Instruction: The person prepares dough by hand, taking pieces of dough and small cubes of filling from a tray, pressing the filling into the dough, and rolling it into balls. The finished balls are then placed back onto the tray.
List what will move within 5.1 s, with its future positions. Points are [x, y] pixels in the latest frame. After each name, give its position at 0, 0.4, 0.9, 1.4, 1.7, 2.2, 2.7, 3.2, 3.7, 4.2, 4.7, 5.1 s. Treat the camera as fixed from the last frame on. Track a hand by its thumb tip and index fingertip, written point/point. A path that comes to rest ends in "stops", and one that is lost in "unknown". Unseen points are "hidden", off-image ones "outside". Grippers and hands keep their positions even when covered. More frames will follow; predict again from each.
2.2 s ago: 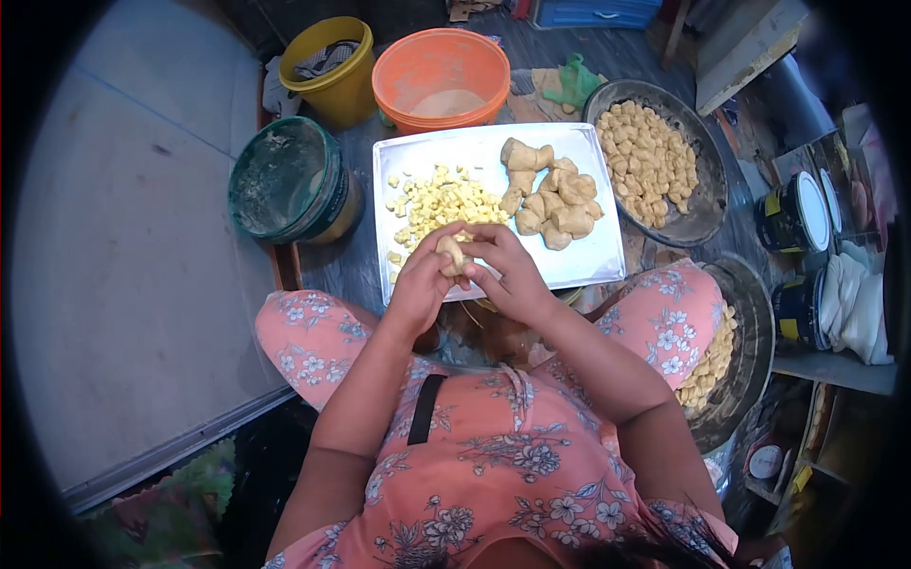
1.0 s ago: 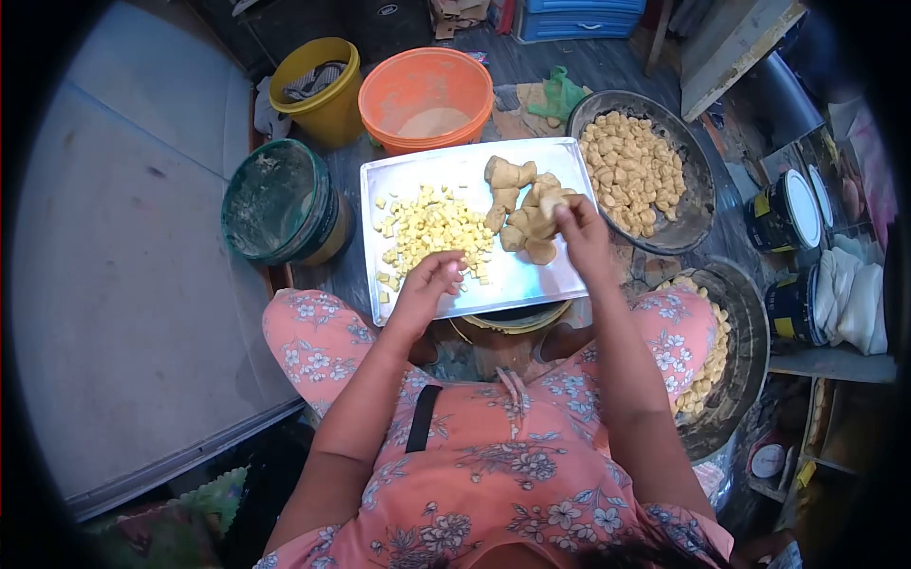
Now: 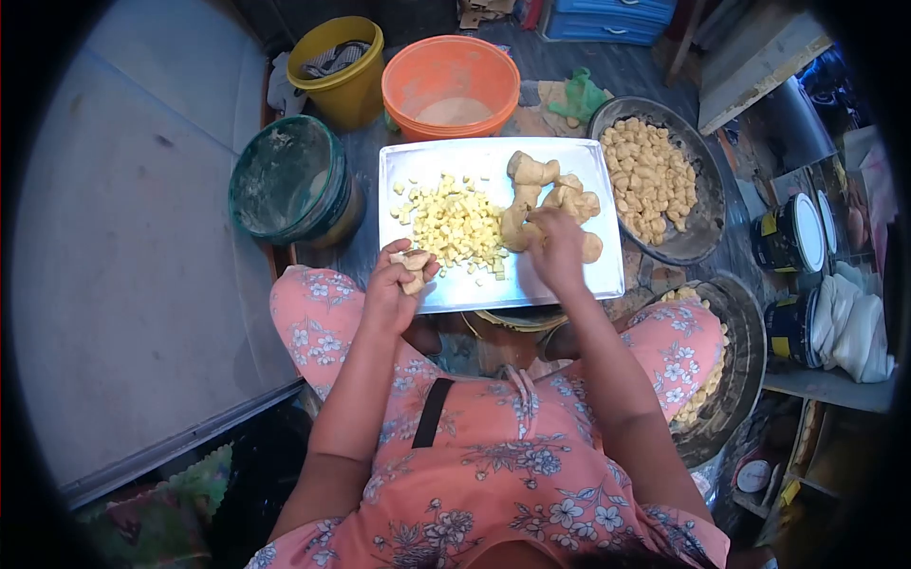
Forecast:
tan dough piece: [413, 267] [419, 266] [432, 257] [463, 298] hidden hidden hidden hidden hidden hidden hidden hidden
tan dough piece: [589, 248] [589, 248] [589, 248] [589, 248] [589, 248] [476, 266] [438, 267] [447, 268] [438, 309] [456, 290] [628, 167] hidden
left hand: [412, 272]/[414, 243] [410, 261]/[416, 240] [424, 249]/[429, 228] [412, 244]/[413, 203] [401, 249]/[416, 226] [466, 268]/[479, 261] [432, 270]/[437, 256] [440, 270]/[445, 247] [426, 269]/[426, 244] [446, 280]/[445, 269] [397, 256]/[419, 251] [414, 260]/[430, 257]
right hand: [534, 236]/[535, 215] [477, 233]/[481, 225] [441, 261]/[444, 243] [457, 307]/[476, 277] [625, 206]/[649, 190] [500, 271]/[504, 236] [472, 266]/[470, 258] [464, 257]/[466, 246] [435, 316]/[433, 299] [445, 267]/[454, 256] [583, 195]/[588, 167] [545, 248]/[560, 234]

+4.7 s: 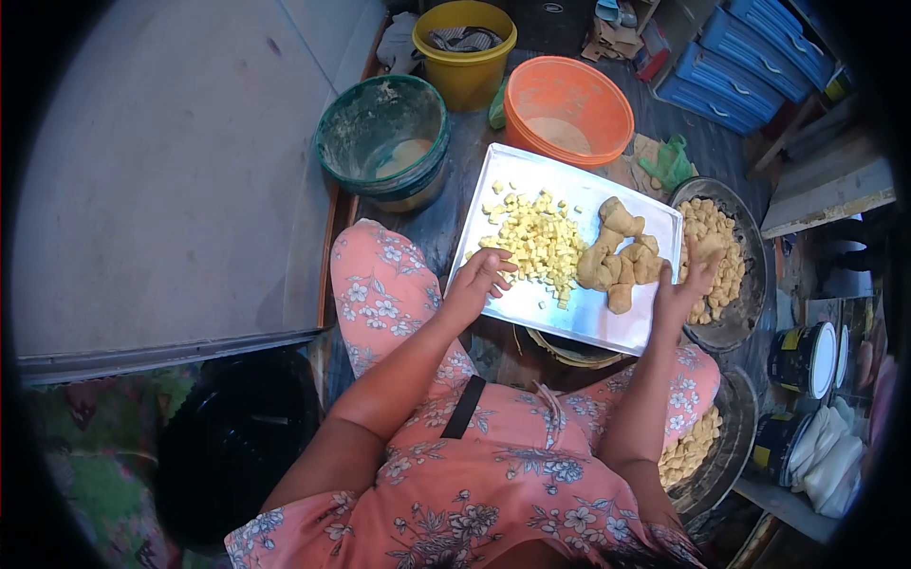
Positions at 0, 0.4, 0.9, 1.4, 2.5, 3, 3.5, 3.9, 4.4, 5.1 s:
tan dough piece: [619, 299] [620, 287] [484, 252] [460, 249] hidden hidden hidden hidden hidden hidden
tan dough piece: hidden hidden [589, 264] [589, 264] [589, 264] [585, 265] [530, 244] [488, 256] [485, 247] [456, 277]
left hand: [494, 252]/[509, 254] [506, 262]/[516, 263] [481, 262]/[478, 244] [446, 238]/[447, 226] [464, 236]/[482, 226] [471, 240]/[493, 241] [494, 253]/[509, 245] [480, 252]/[497, 251] [482, 247]/[493, 239] [455, 246]/[468, 235]
right hand: [667, 262]/[681, 239] [614, 293]/[630, 286] [526, 281]/[532, 265] [507, 272]/[506, 266] [647, 237]/[655, 230] [593, 277]/[600, 247] [523, 256]/[531, 229] [498, 262]/[499, 241] [500, 252]/[504, 241] [457, 276]/[454, 261]

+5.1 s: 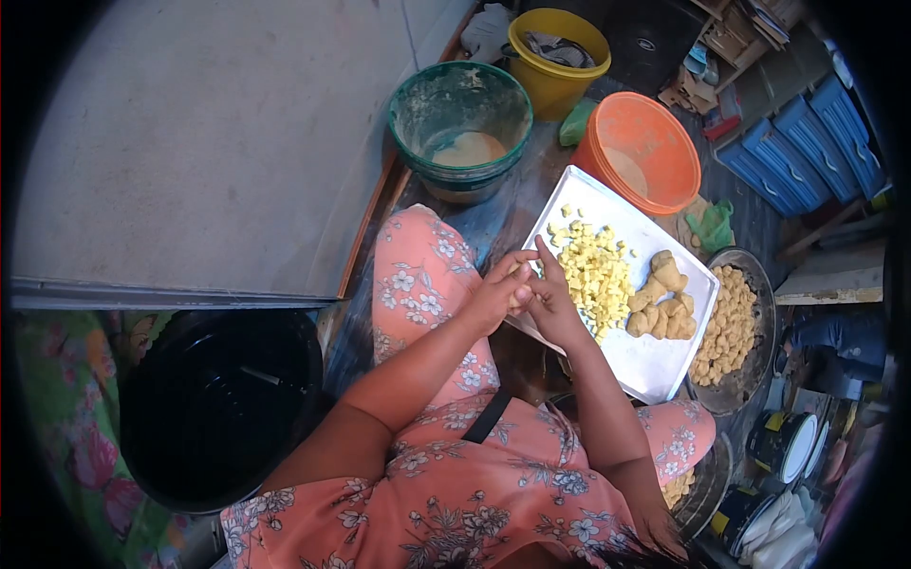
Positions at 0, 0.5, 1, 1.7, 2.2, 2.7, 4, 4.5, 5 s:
tan dough piece: [665, 269] [665, 269] [662, 264] [529, 267] [503, 256] [503, 252] [525, 264] [530, 272] [735, 308]
tan dough piece: hidden hidden hidden [551, 279] hidden hidden [551, 325] stops
left hand: [523, 262]/[535, 253] [514, 238]/[541, 245] unknown
right hand: [517, 292]/[516, 276] [699, 284]/[695, 276] [658, 264]/[680, 254] [542, 276]/[551, 257] [532, 317]/[539, 306] [523, 302]/[522, 292] [549, 264]/[549, 257] [519, 289]/[525, 266] [717, 292]/[727, 290]

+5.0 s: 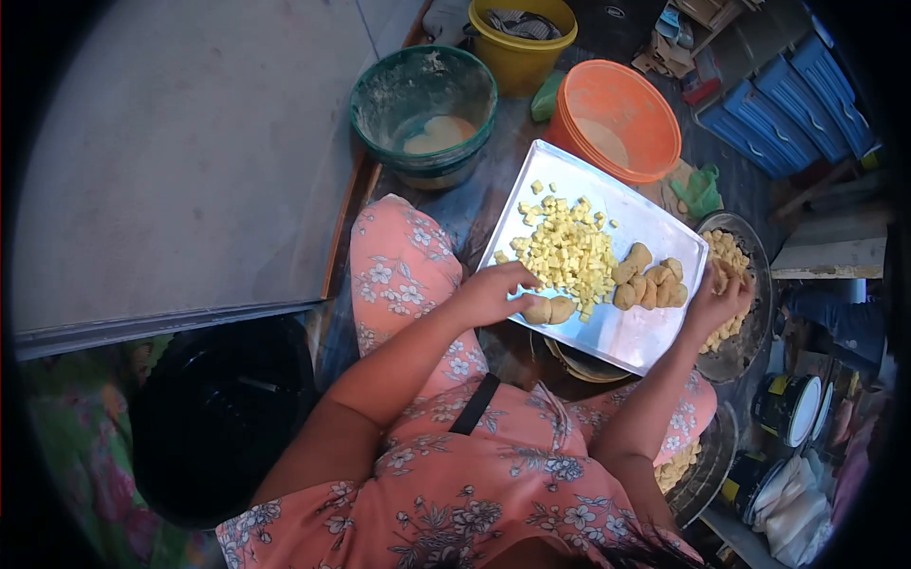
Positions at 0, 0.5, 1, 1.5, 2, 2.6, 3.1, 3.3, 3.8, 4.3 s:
tan dough piece: [537, 309] [542, 304] [479, 249] [500, 249] [506, 279] hidden hidden hidden hidden hidden
tan dough piece: [561, 309] [562, 306] [554, 305] [545, 303] [554, 303] [563, 303] [557, 285] [549, 289] [536, 282] [493, 243]
left hand: [534, 298]/[535, 283] [528, 313]/[527, 297] [470, 237]/[480, 221] [490, 243]/[495, 226] [509, 246]/[501, 215] [549, 317]/[556, 298] [544, 288]/[551, 272] [538, 287]/[550, 270] [528, 286]/[543, 264] [496, 240]/[493, 227]
right hand: [705, 260]/[716, 257] [561, 313]/[561, 295] [531, 291]/[532, 281] [528, 247]/[532, 240] [498, 293]/[502, 273] [650, 273]/[661, 256] [562, 294]/[565, 265] [559, 286]/[560, 268] [571, 276]/[571, 266] [550, 257]/[544, 249]

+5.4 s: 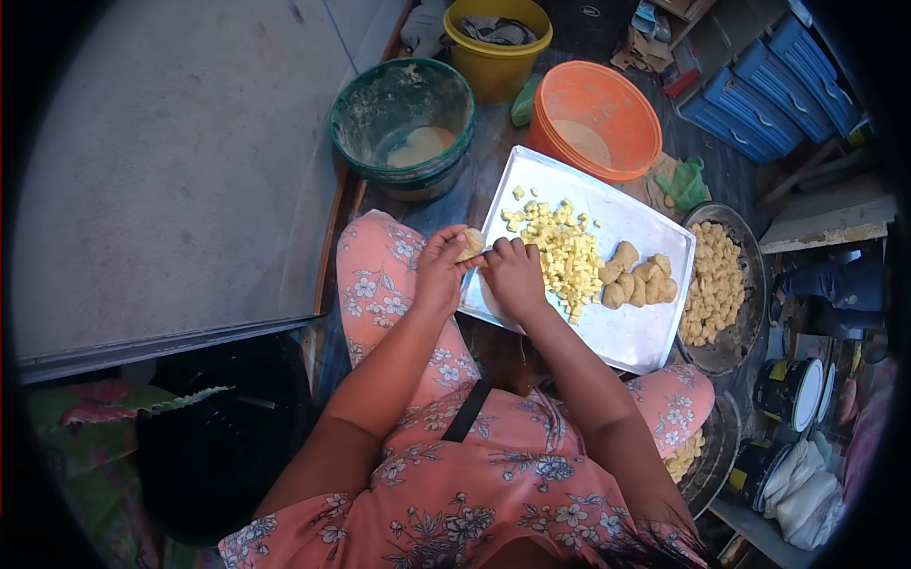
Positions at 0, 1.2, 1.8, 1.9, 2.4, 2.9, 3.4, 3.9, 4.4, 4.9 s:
tan dough piece: hidden hidden hidden hidden hidden [649, 250] [494, 265] [499, 271] stops
left hand: [460, 234]/[463, 225] [503, 251]/[507, 231] [478, 236]/[490, 240] [482, 237]/[493, 242] [497, 245]/[505, 248] [510, 253]/[518, 253] [501, 250]/[513, 251] [493, 260]/[507, 247] stops
right hand: [485, 267]/[490, 258] [638, 277]/[658, 273] [578, 307]/[588, 300] [585, 304]/[590, 298] [616, 275]/[620, 258] [639, 251]/[647, 244] [577, 317]/[584, 304] [570, 317]/[571, 307] [517, 269]/[524, 257] [501, 283]/[500, 260]

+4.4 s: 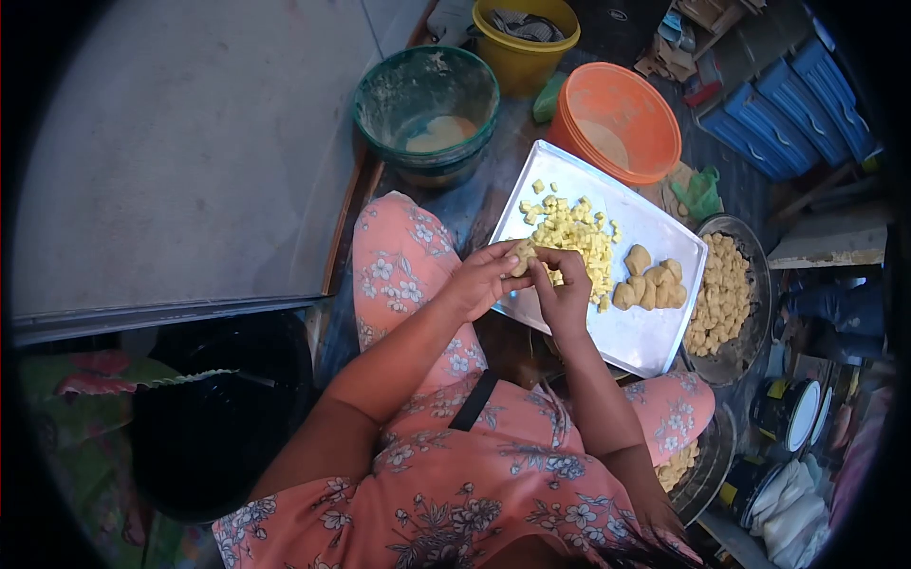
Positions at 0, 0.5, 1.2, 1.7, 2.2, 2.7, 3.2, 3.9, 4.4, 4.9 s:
tan dough piece: [638, 259] [638, 259] [638, 259] [637, 258] [517, 266] [493, 246] [510, 248] [512, 284] hidden hidden
tan dough piece: hidden hidden hidden hidden [626, 292] [626, 292] [626, 292] [626, 292] [626, 292] [615, 268]
tan dough piece: hidden hidden hidden hidden hidden hidden hidden hidden [642, 288] [629, 276]
left hand: [515, 252]/[528, 241] [516, 252]/[527, 234] [499, 225]/[513, 230] [518, 237]/[527, 243] [517, 245]/[531, 244] [487, 240]/[499, 223] [510, 245]/[514, 228] [519, 240]/[518, 214] [530, 250]/[545, 250] [541, 262]/[557, 259]
right hand: [535, 261]/[543, 249] [517, 274]/[519, 251] [649, 275]/[655, 264] [638, 264]/[654, 254] [546, 260]/[555, 244] [541, 273]/[543, 271] [554, 246]/[548, 241] [511, 295]/[518, 277] [653, 306]/[668, 271] [606, 279]/[626, 260]

